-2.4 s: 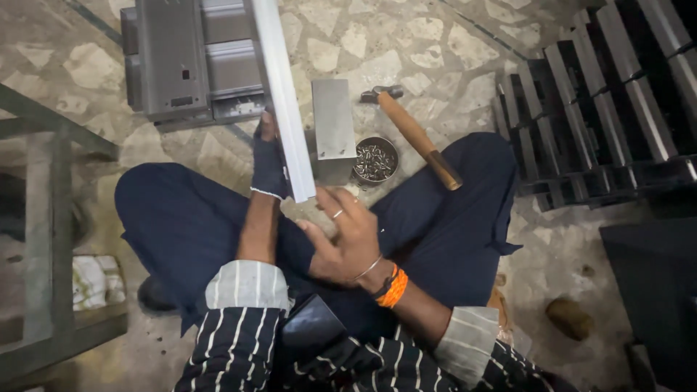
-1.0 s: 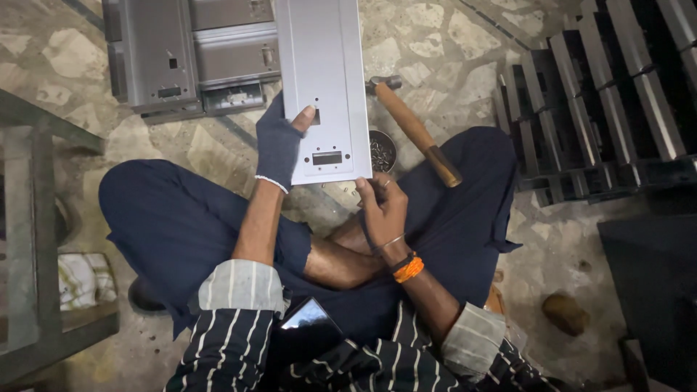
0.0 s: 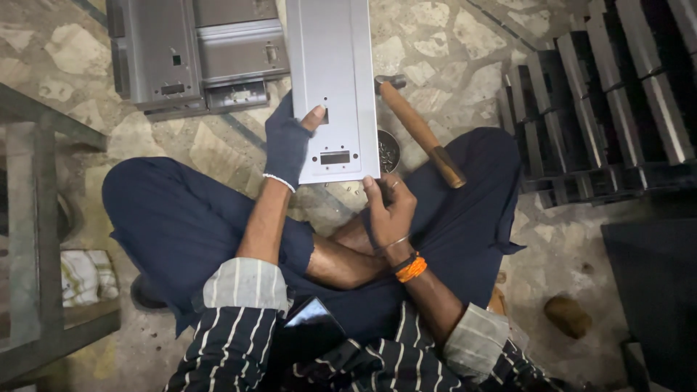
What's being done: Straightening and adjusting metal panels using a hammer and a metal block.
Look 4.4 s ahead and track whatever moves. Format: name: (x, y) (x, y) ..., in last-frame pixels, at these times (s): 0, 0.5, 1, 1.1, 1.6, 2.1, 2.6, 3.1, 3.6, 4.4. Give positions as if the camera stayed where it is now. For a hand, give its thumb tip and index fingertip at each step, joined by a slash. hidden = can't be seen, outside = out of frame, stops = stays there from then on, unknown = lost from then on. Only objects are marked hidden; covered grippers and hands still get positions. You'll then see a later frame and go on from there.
silver metal panel with cutouts: (333, 85) (334, 84) (337, 85) (337, 85) (338, 84) (337, 83) (337, 80) (338, 77) (340, 74) (338, 71)
wooden-handled hammer: (418, 128) (418, 128) (418, 128) (418, 128) (418, 128) (418, 128) (418, 130) (429, 86) (413, 188) (416, 194)
right hand: (369, 179)/(369, 180) (371, 178)/(370, 186) (371, 178)/(369, 182) (371, 178)/(370, 184) (370, 178)/(367, 184) (391, 167)/(387, 176) (405, 131)/(415, 113) (422, 110)/(433, 95) (405, 208)/(413, 195) (406, 216)/(412, 203)

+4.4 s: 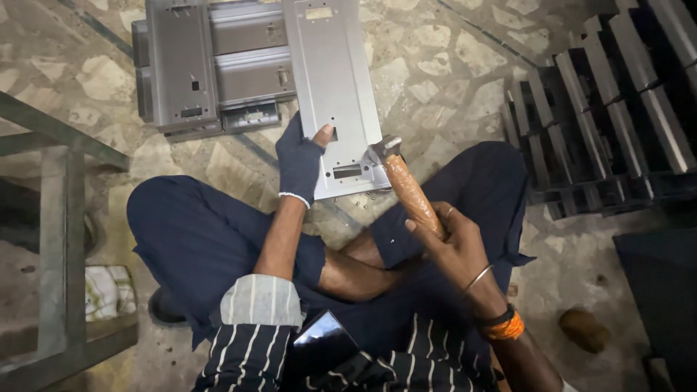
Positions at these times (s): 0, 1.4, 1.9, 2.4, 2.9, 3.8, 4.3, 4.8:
wooden-handled hammer: (416, 203) (404, 189) (394, 182) (389, 193) (404, 160) (508, 130) (576, 104) (472, 107)
left hand: (330, 128)/(315, 106) (332, 128)/(320, 110) (330, 130)/(321, 113) (333, 131)/(322, 110) (332, 133)/(324, 116) (333, 127)/(322, 109) (337, 131)/(327, 116) (338, 128)/(331, 114)
right hand: (409, 225)/(414, 213) (397, 214)/(407, 197) (388, 208)/(397, 191) (383, 216)/(393, 203) (403, 194)/(412, 178) (449, 170)/(460, 160) (512, 132)/(506, 130) (443, 145)/(456, 145)

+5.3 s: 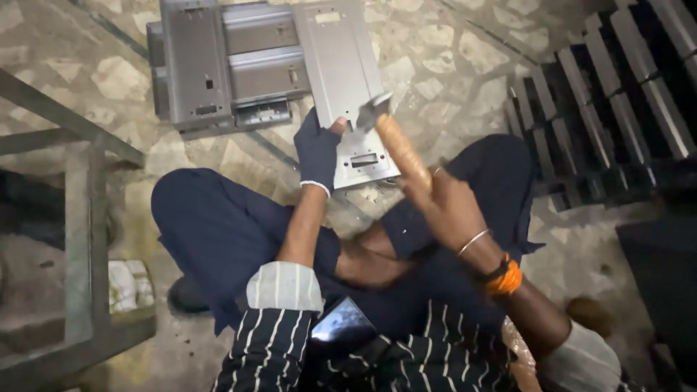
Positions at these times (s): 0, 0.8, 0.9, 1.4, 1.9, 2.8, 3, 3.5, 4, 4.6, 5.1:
silver metal panel with cutouts: (345, 89) (327, 96) (310, 93) (284, 107) (285, 101) (282, 102) (285, 99) stops
wooden-handled hammer: (409, 163) (436, 132) stops
left hand: (342, 120)/(332, 105) (300, 126)/(321, 133) (290, 132)/(318, 125) (283, 124)/(313, 128) (285, 124)/(313, 128) (282, 128)/(309, 132) (285, 129)/(313, 133) (292, 123)/(321, 127) (289, 129)/(315, 132) (283, 124)/(314, 126) (285, 130)/(316, 131)
right hand: (404, 191)/(429, 194) (419, 132)/(418, 122) (402, 136)/(400, 130) (391, 168)/(390, 165) (384, 168)/(386, 164) (386, 159)/(383, 149) (384, 159)/(383, 150) (388, 137)/(387, 132) (367, 151)/(361, 144) (352, 159)/(346, 142) (349, 160)/(343, 139)

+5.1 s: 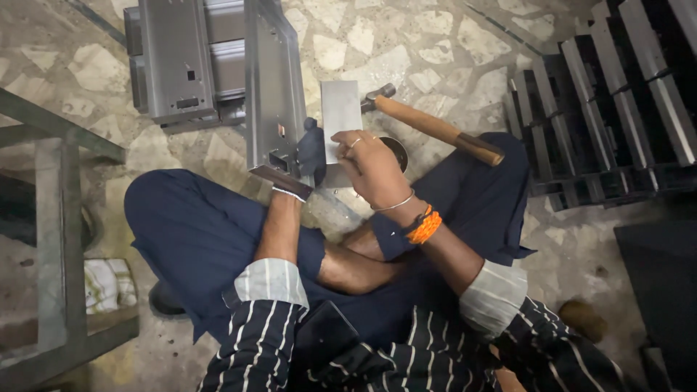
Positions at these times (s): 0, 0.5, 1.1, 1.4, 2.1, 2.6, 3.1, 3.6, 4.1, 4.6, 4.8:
silver metal panel with cutouts: (274, 91) (278, 96) (277, 98) (272, 91) (328, 85) (340, 91) (338, 93) (338, 93) (340, 92) (334, 89) (334, 91)
left hand: (277, 127)/(310, 129) (279, 131)/(310, 133) (278, 133)/(307, 136) (278, 129)/(301, 131) (298, 115)/(300, 100) (319, 123)/(309, 109) (314, 123)/(308, 112) (315, 121)/(306, 108) stops
right hand: (343, 163)/(336, 140) (346, 146)/(343, 123) (343, 144)/(341, 117) (365, 150)/(358, 139) (373, 154)/(374, 141) (382, 163)/(380, 152) (383, 164)/(382, 152) (384, 161)/(382, 151) (385, 162)/(384, 151) (380, 155)/(378, 147) (378, 157)/(377, 150)

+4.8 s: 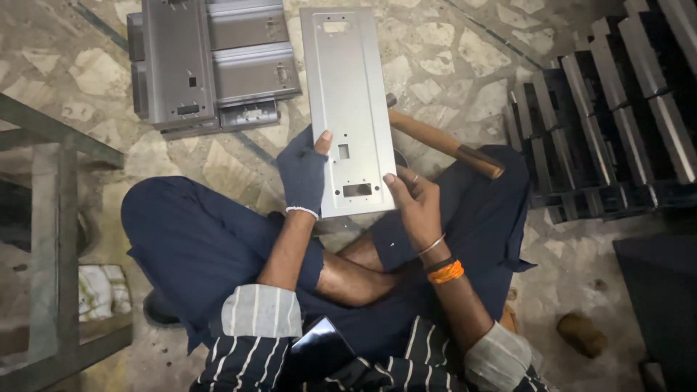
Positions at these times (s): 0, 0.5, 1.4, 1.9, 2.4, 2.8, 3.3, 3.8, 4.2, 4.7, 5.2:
silver metal panel with cutouts: (347, 110) (345, 108) (349, 114) (351, 116) (349, 116) (351, 117) (353, 118) (356, 117) (359, 115) stops
wooden-handled hammer: (440, 139) (440, 139) (440, 139) (440, 139) (440, 139) (440, 139) (440, 147) (459, 100) (418, 156) (402, 169) (454, 122)
right hand: (388, 177)/(386, 170) (389, 174)/(387, 166) (392, 179)/(388, 174) (390, 182)/(388, 174) (390, 180)/(387, 175) (395, 169)/(395, 173) (403, 139)/(410, 117) (443, 105)/(458, 93) (407, 184)/(416, 164) (394, 182)/(410, 164) (435, 143)/(456, 116)

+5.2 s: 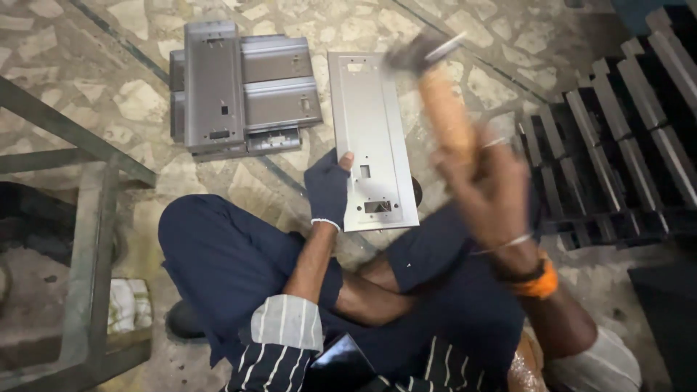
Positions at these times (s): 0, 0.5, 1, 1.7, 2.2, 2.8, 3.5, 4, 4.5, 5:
silver metal panel with cutouts: (370, 138) (368, 137) (368, 136) (369, 138) (370, 136) (366, 132) (368, 134) (366, 143) (366, 136) (335, 133)
wooden-handled hammer: (455, 136) (432, 162) (410, 178) (459, 137) (423, 174) (430, 184) (451, 168) (457, 162) (461, 169) (461, 169)
left hand: (349, 155)/(345, 147) (349, 154)/(343, 145) (348, 151)/(346, 149) (350, 151)/(345, 150) (351, 150)/(346, 148) (348, 149)/(343, 145) (348, 152)/(346, 147) (346, 156)/(343, 147) (335, 155)/(343, 151) (286, 163)/(355, 154)
right hand: (440, 155)/(457, 131) (419, 171)/(440, 166) (402, 193)/(421, 185) (431, 143)/(442, 142) (407, 192)/(429, 182) (415, 205)/(441, 199) (430, 159)/(432, 158) (445, 169)/(441, 158) (378, 133)/(390, 138) (383, 136)/(371, 98)

